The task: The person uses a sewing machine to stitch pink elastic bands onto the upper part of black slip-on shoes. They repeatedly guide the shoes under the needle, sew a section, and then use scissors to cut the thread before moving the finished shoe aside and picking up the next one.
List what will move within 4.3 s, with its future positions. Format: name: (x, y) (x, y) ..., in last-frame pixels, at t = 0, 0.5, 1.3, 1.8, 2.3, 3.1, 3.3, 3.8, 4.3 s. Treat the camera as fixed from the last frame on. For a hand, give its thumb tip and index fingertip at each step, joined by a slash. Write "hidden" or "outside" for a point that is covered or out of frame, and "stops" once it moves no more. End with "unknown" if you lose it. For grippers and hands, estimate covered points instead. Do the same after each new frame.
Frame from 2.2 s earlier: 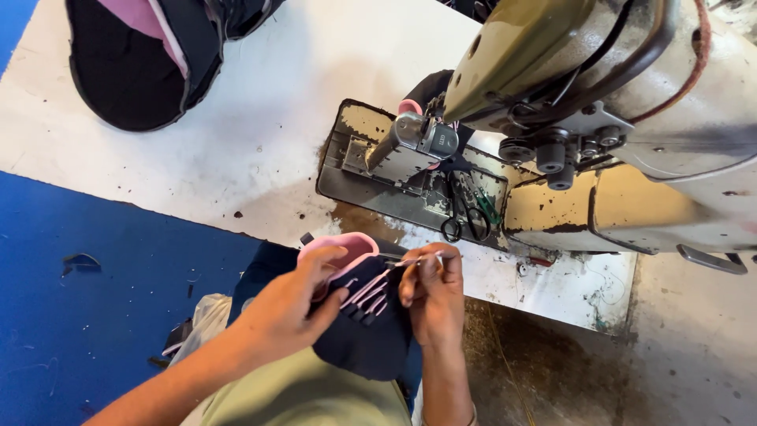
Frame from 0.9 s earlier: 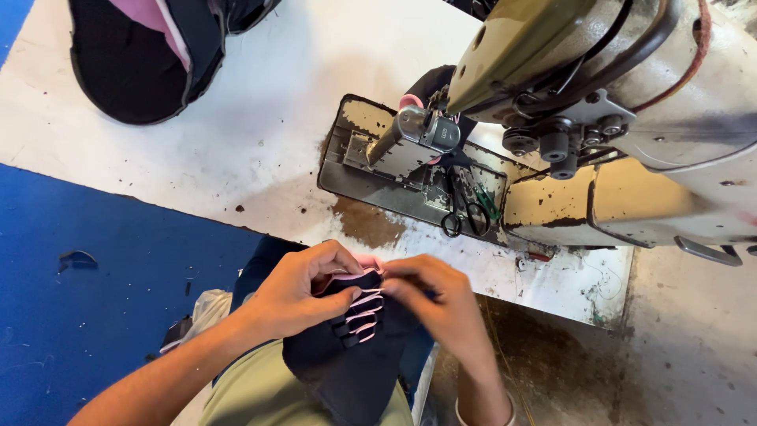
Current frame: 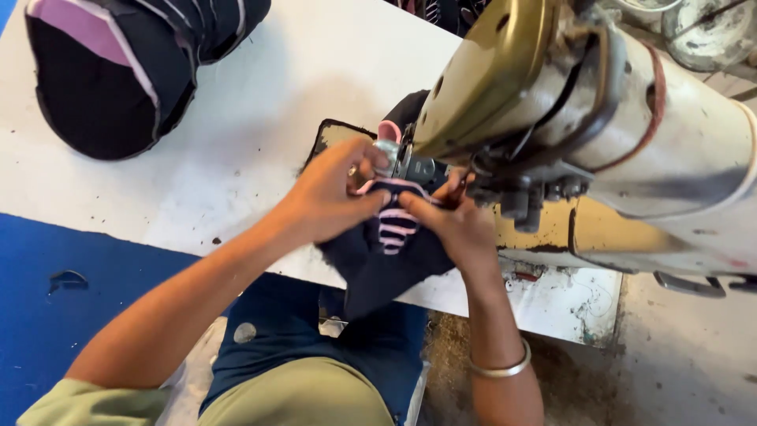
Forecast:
black shoe upper with pink laces: (384, 243) (404, 174) (405, 186) (393, 206) (402, 185) (399, 191) (401, 187) (401, 175) (401, 175)
black shoe upper with pink laces: (402, 116) (402, 116) (402, 116) (402, 116) (402, 116) (402, 116) (402, 116) (402, 116) (395, 52)
black scissors: (451, 232) (451, 232) (451, 232) (451, 232) (451, 232) (451, 232) (451, 232) (451, 232) (444, 260)
metal sewing machine lever: (690, 285) (690, 285) (690, 285) (690, 285) (647, 283) (685, 276) (639, 279) (695, 283) (695, 283)
left hand: (383, 200)/(378, 170) (388, 160)/(385, 138) (386, 154)/(387, 137) (386, 154)/(392, 145) (383, 155)/(387, 146) (381, 149)/(387, 141) (379, 148)/(387, 143) (385, 110)/(379, 100) (402, 94)/(391, 57)
right hand: (409, 203)/(435, 204) (414, 170)/(423, 144) (419, 170)/(424, 149) (448, 193)/(466, 183) (574, 252)/(618, 265) (611, 241)/(661, 260) (581, 253)/(621, 269) (505, 244)/(518, 238) (438, 251)/(429, 265)

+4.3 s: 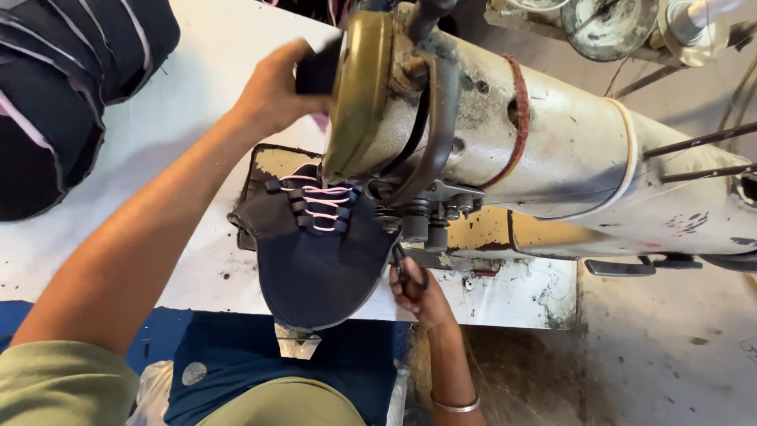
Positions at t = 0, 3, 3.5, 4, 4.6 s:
black shoe upper with pink laces: (33, 148) outside (237, 292) (209, 348) (268, 336)
black scissors: (407, 272) (394, 261) stops
left hand: (337, 116)/(322, 79) (119, 174)/(86, 167) (221, 300)/(244, 316) (238, 296)/(213, 255) (261, 367)/(290, 333)

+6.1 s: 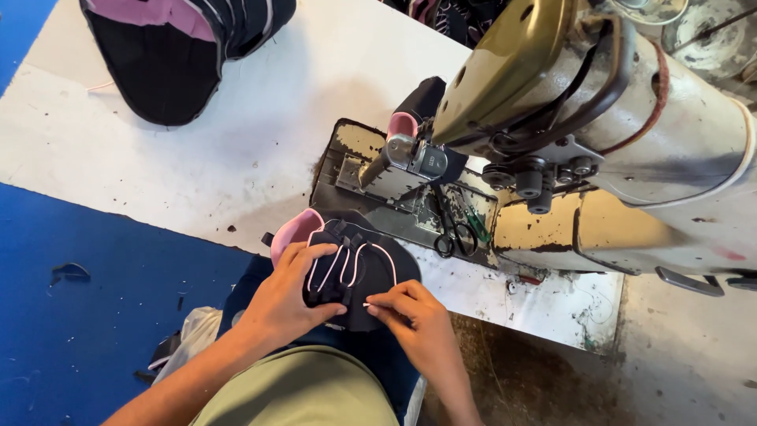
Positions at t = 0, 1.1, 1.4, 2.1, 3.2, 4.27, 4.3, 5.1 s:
black shoe upper with pink laces: (345, 270) (337, 299) (344, 298) (340, 308) (325, 295) (338, 281) stops
left hand: (341, 315)/(332, 248) (316, 313)/(327, 251) (317, 314)/(330, 264) (336, 301)/(330, 277) (306, 303)/(330, 265) (335, 322)/(341, 265) (335, 322)/(342, 266) (329, 293)/(332, 240)
right hand: (373, 311)/(374, 300) (523, 261)/(525, 261) (445, 265)/(444, 267) (373, 300)/(375, 298) (573, 267)/(567, 268) (366, 316)/(369, 306) (366, 315)/(369, 306) (361, 301)/(364, 292)

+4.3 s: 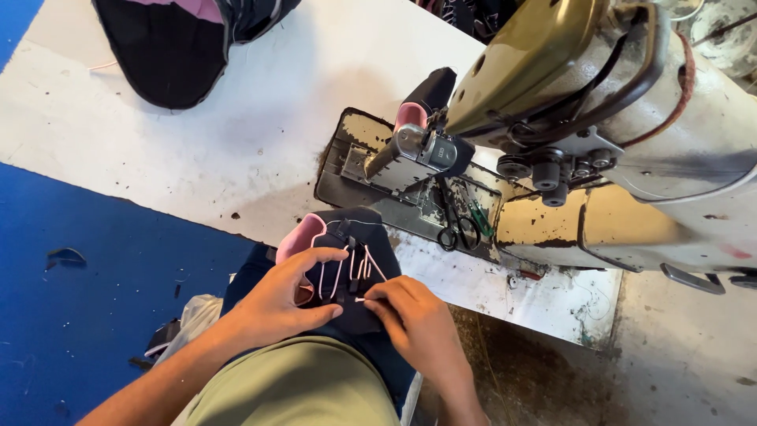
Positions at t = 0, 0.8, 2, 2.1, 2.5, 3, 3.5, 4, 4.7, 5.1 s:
black shoe upper with pink laces: (341, 272) (339, 275) (345, 302) (346, 304) (345, 303) (362, 307) (348, 319) (347, 322) (354, 339) (379, 301)
left hand: (336, 314)/(344, 257) (331, 284)/(334, 231) (345, 280)/(348, 266) (348, 284)/(351, 271) (348, 278)/(339, 277) (343, 304)/(334, 257) (337, 291)/(351, 261) (348, 290)/(363, 260) (362, 307)/(371, 281) (377, 276)/(388, 240)
right hand: (368, 307)/(371, 297) (364, 293)/(367, 284) (362, 286)/(371, 276) (360, 288)/(375, 276) (359, 283)/(364, 273) (450, 259)/(438, 258) (371, 290)/(371, 277) (367, 286)/(369, 273) (384, 307)/(382, 277) (399, 272)/(414, 262)

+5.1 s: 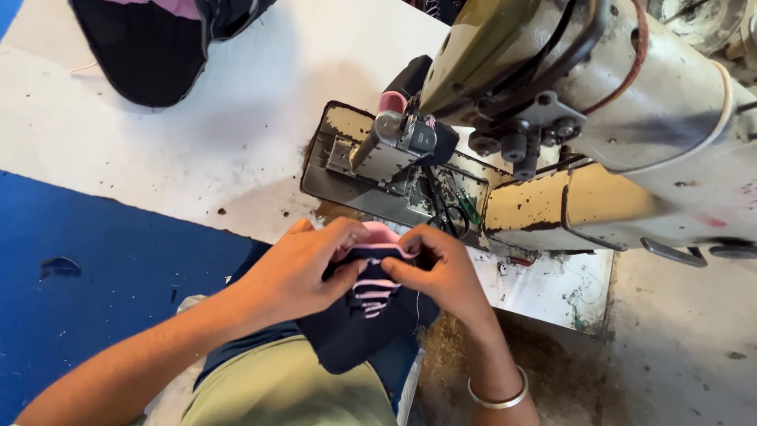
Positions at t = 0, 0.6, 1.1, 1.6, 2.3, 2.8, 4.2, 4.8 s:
black shoe upper with pink laces: (407, 90) (407, 90) (407, 90) (407, 90) (407, 90) (407, 90) (387, 105) (388, 80)
black shoe upper with pink laces: (367, 298) (388, 205) (388, 201) (393, 196) (395, 194) (399, 193) (419, 134) (419, 134)
black scissors: (445, 211) hidden hidden hidden hidden hidden (448, 233) (457, 236)
metal sewing machine lever: (674, 253) (674, 253) (674, 253) (674, 253) (629, 272) (661, 273) (679, 265) (679, 265)
left hand: (363, 273)/(373, 238) (387, 148)/(390, 127) (387, 144)/(387, 130) (389, 145)/(390, 128) (385, 146)/(386, 133) (386, 140)/(388, 129) (413, 94)/(405, 38) (427, 74)/(422, 61)
right hand: (387, 270)/(402, 260) (423, 174)/(431, 156) (440, 171)/(467, 149) (466, 162)/(518, 144) (564, 246)/(599, 260) (595, 243)/(632, 259) (434, 242)/(448, 230) (448, 238)/(416, 237)

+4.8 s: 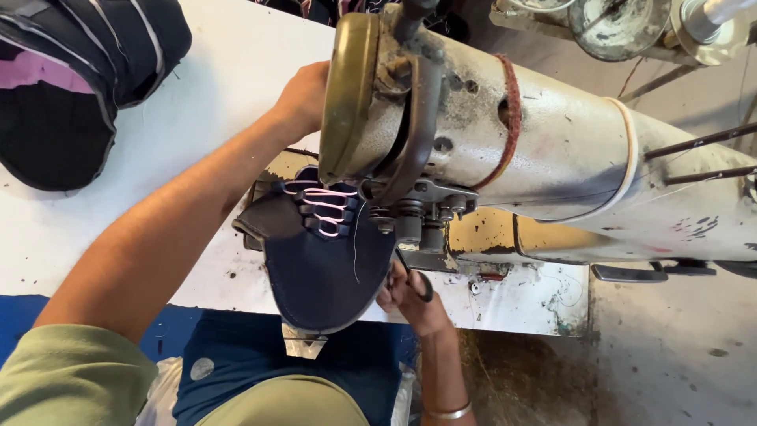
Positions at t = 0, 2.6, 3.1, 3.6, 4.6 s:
black shoe upper with pink laces: (53, 116) (39, 123) (71, 207) (272, 290) (285, 322)
black scissors: (410, 276) (395, 265) stops
left hand: (361, 101)/(354, 85) (154, 116)/(83, 77) (170, 164)/(110, 149) (249, 311)/(263, 322) (272, 334)/(287, 298)

